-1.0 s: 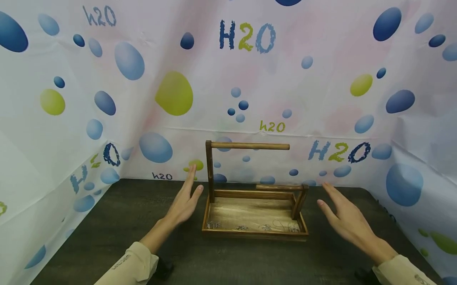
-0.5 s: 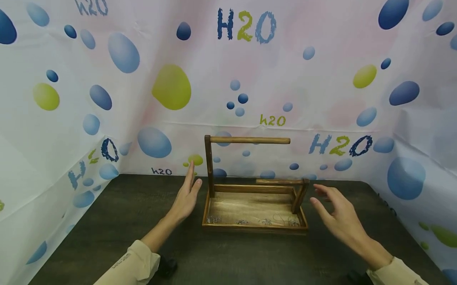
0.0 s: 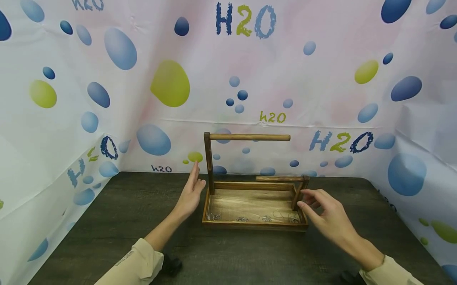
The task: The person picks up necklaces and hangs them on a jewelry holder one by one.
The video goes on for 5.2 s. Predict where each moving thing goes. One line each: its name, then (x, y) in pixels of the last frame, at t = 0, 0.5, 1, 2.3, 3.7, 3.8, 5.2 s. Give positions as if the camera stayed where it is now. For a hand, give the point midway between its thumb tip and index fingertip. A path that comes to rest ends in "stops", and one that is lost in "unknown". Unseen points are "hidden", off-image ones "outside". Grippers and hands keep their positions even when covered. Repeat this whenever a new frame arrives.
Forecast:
left hand: (200, 170) (206, 178) (206, 181) stops
right hand: (300, 199) (294, 205) (289, 209) (284, 214) (287, 224) (287, 224) (292, 220)

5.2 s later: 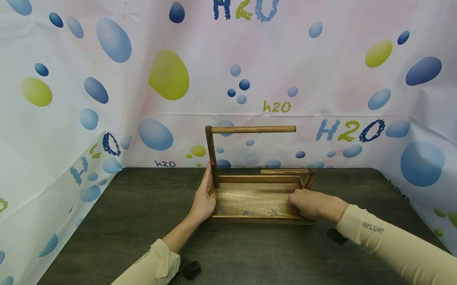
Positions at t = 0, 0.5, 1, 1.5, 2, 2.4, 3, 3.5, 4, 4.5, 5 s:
thin silver necklace with pendant: (293, 212) (294, 212) (294, 211) (294, 210) (289, 205) (281, 204) (274, 197) (270, 189) (268, 178) (262, 166) (255, 158)
right hand: (298, 214) (296, 214) (292, 211) (291, 210) (287, 203) (279, 201) (272, 191) (270, 179) (266, 167) (260, 154) (254, 146)

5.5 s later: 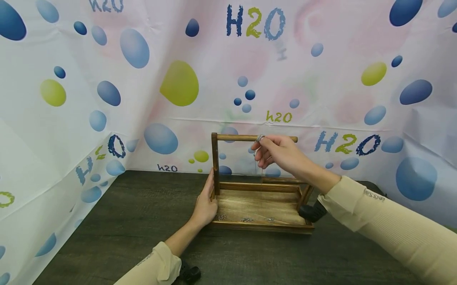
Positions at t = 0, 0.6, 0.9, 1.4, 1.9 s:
right hand: (255, 145) (251, 138) (251, 134) (256, 132) (264, 135)

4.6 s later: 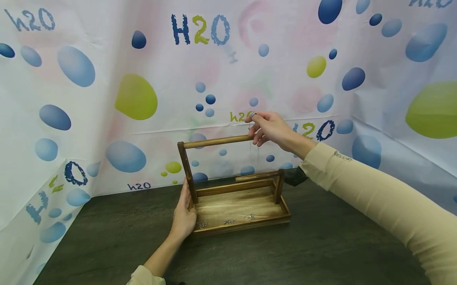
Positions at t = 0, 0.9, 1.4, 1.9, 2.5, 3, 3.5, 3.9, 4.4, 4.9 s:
thin silver necklace with pendant: (253, 148) (233, 152) (229, 152) (219, 154) (211, 156) (207, 158) (201, 161) (198, 163) (197, 165) (197, 167)
right hand: (248, 119) (226, 124) (219, 124) (210, 127) (201, 130) (195, 131) (189, 133) (187, 136) (185, 142) (188, 156)

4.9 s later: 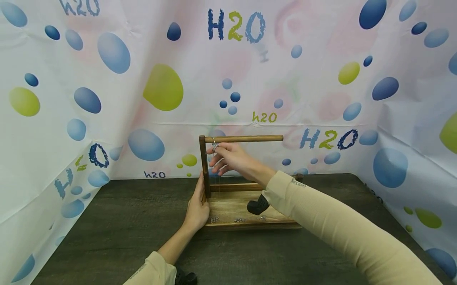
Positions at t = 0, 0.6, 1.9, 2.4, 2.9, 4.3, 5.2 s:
thin silver necklace with pendant: (217, 162) (216, 163) (218, 172) stops
right hand: (210, 151) (211, 176) (217, 199) (217, 200) (223, 203) (237, 222) (237, 221)

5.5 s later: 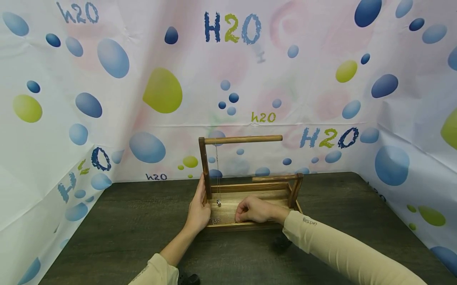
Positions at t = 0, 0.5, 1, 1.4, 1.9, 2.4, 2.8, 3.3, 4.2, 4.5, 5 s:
silver link chain necklace: (239, 221) (238, 218) (237, 215) (234, 214) (231, 210) (228, 208) (228, 206) (228, 201) (227, 188) (229, 181) (232, 173)
right hand: (236, 221) (233, 210) (230, 205) (226, 202) (223, 195) (221, 190) (220, 186) (220, 179) (221, 162) (222, 153) (226, 143)

